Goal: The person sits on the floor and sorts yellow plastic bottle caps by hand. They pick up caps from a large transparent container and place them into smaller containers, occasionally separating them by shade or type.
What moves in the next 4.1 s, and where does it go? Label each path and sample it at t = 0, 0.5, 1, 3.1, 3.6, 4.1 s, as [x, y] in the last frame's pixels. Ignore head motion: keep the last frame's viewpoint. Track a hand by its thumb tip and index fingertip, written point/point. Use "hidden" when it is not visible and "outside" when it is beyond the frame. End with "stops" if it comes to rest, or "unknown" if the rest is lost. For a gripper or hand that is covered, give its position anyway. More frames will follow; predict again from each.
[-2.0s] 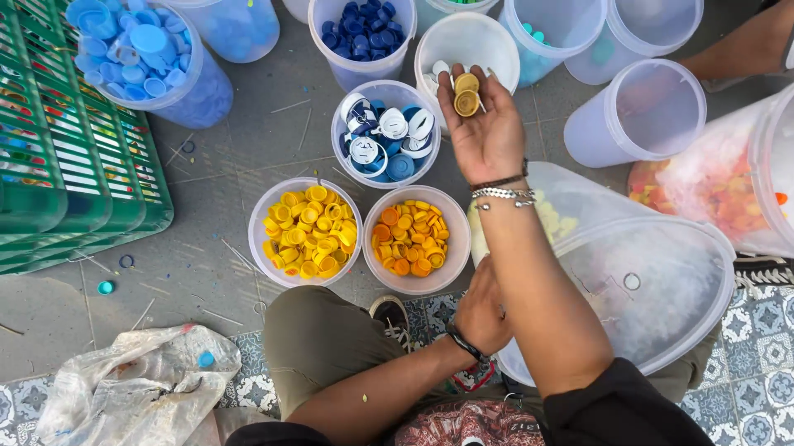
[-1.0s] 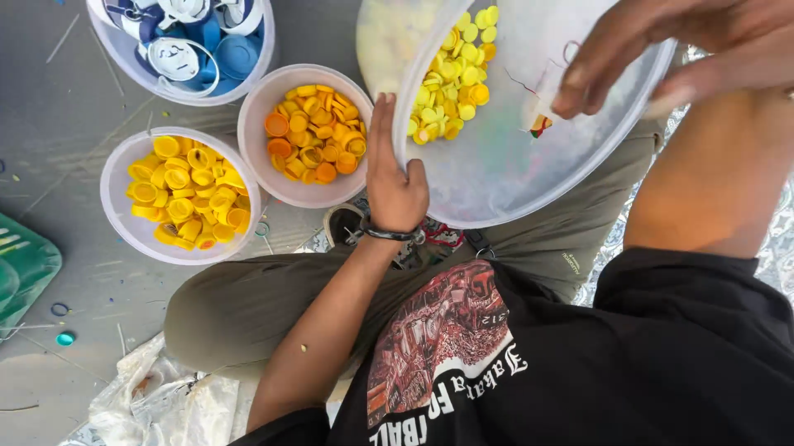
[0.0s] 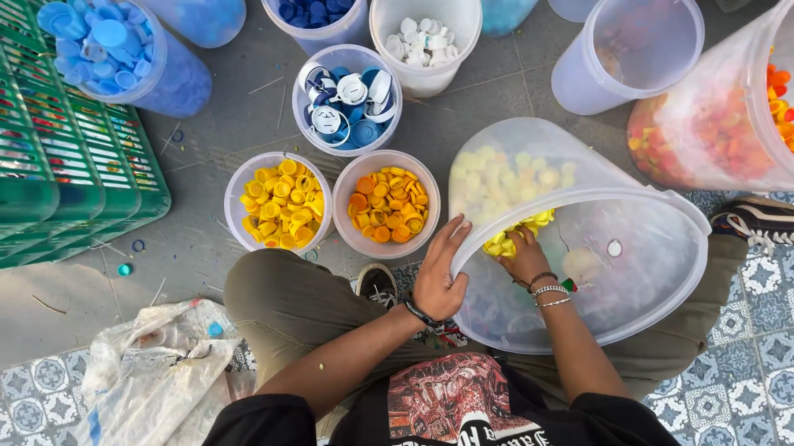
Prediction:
large transparent bucket: [577, 235] [600, 231] [668, 241] hidden [514, 275] [514, 275]
small clear plastic tub: [630, 52] [630, 52] [630, 52] [636, 307] [506, 235] [489, 236]
right hand: [498, 259]/[508, 233] [497, 266]/[503, 250] [504, 275]/[511, 264] [618, 361]/[632, 354] [506, 298]/[509, 290] [495, 297]/[495, 283]

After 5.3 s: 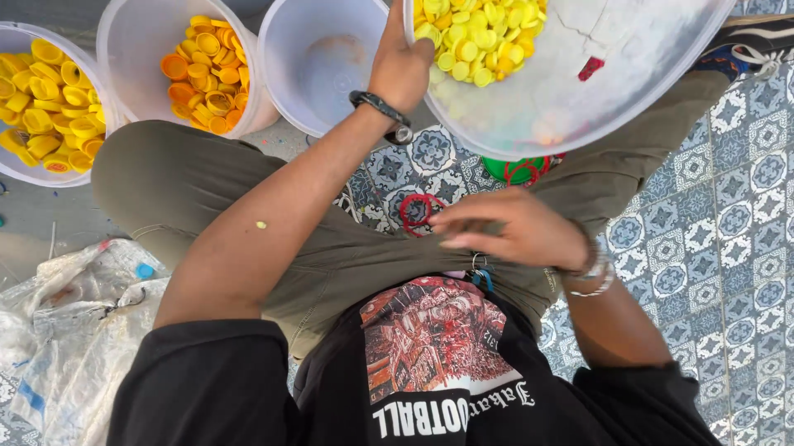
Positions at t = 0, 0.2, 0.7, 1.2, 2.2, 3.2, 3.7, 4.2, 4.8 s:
large transparent bucket: [564, 68] [547, 8] outside outside [418, 12] outside [464, 2] [434, 53] [476, 22]
handful of pale yellow caps: hidden hidden hidden [494, 74] [304, 68] [304, 68] [304, 68] hidden hidden
left hand: [426, 44]/outside [422, 88]/[413, 12] [417, 109]/[413, 30] [410, 110]/[394, 35] [412, 114]/[391, 40] [400, 125]/[384, 50] [396, 125]/[381, 49] [397, 119]/[381, 52] [394, 127]/[376, 56]
right hand: [454, 231]/[441, 211] [475, 101]/[475, 68] [467, 67]/[468, 74] [520, 26]/[477, 37] unknown

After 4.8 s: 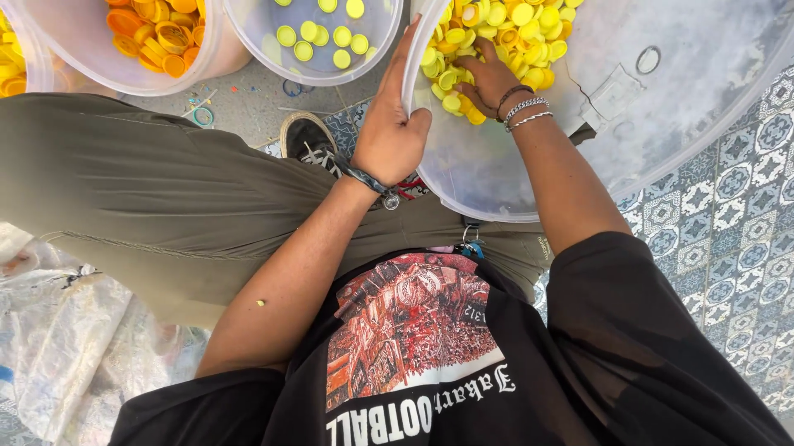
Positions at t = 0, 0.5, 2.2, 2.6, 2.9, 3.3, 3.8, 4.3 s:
large transparent bucket: [589, 99] [563, 78] [610, 109] [618, 126] [624, 131] [620, 127] [608, 118] [603, 118]
left hand: [418, 116]/[413, 27] outside/[14, 179] [422, 162]/[427, 84] [410, 155]/[411, 82] [415, 156]/[424, 83] stops
right hand: [460, 85]/[459, 60] [489, 76]/[497, 61] [378, 31]/outside [526, 66]/[532, 48] [443, 46]/[446, 33] [460, 29]/[467, 16] [529, 190]/[521, 144] [473, 62]/[478, 40]

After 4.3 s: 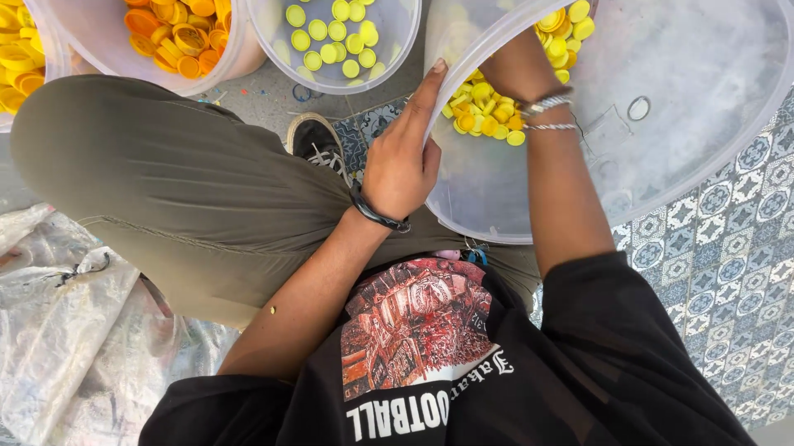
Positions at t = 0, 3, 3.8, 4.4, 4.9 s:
large transparent bucket: [602, 111] [690, 159] [679, 129] [529, 183] [527, 132]
few deep yellow caps: hidden hidden hidden [133, 22] outside
left hand: [422, 145]/[432, 67] [448, 151]/[472, 73] [445, 151]/[464, 62] [492, 146]/[507, 78] [489, 152]/[495, 94]
right hand: [477, 63]/[483, 42] [512, 41]/[511, 41] [501, 56]/[491, 61] [183, 73]/outside outside

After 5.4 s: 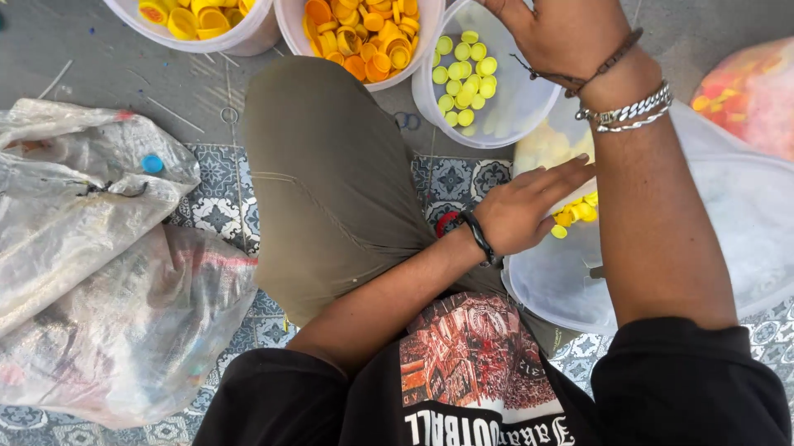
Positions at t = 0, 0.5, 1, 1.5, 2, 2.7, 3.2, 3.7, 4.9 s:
few deep yellow caps: [472, 53] [556, 100] [545, 113] [538, 116] [536, 119] [537, 123] [536, 125] [548, 131] [583, 139]
left hand: [551, 224]/[591, 176] [562, 212]/[557, 146] [535, 123]/[538, 91] [534, 127]/[542, 94] [526, 130]/[536, 98] [528, 133]/[533, 104] [523, 139]/[534, 107] [559, 138]/[554, 120] [584, 131]/[585, 124]

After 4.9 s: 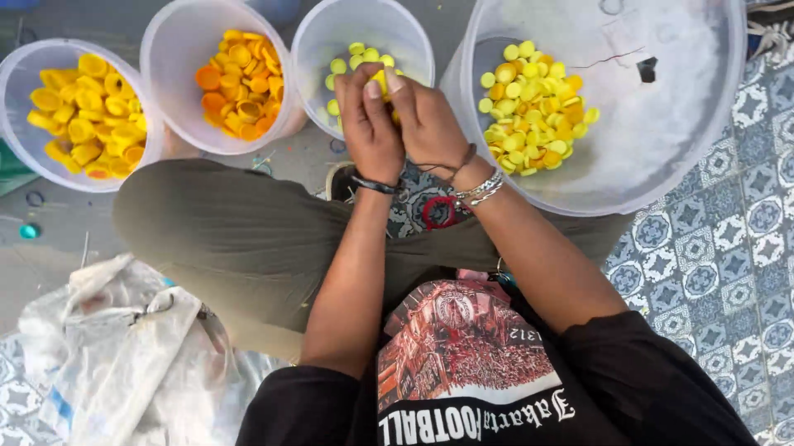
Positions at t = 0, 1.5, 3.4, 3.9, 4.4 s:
large transparent bucket: [598, 97] [598, 97] [477, 84] [518, 71] [555, 134]
few deep yellow caps: [382, 84] [364, 110] hidden hidden hidden
left hand: [367, 85]/[373, 70] [343, 98]/[351, 56] [457, 134]/[385, 93] [482, 163]/[455, 86] [434, 174]/[423, 106]
right hand: [387, 84]/[377, 89] [366, 126]/[345, 89] [454, 14]/outside [321, 61]/[328, 49] unknown

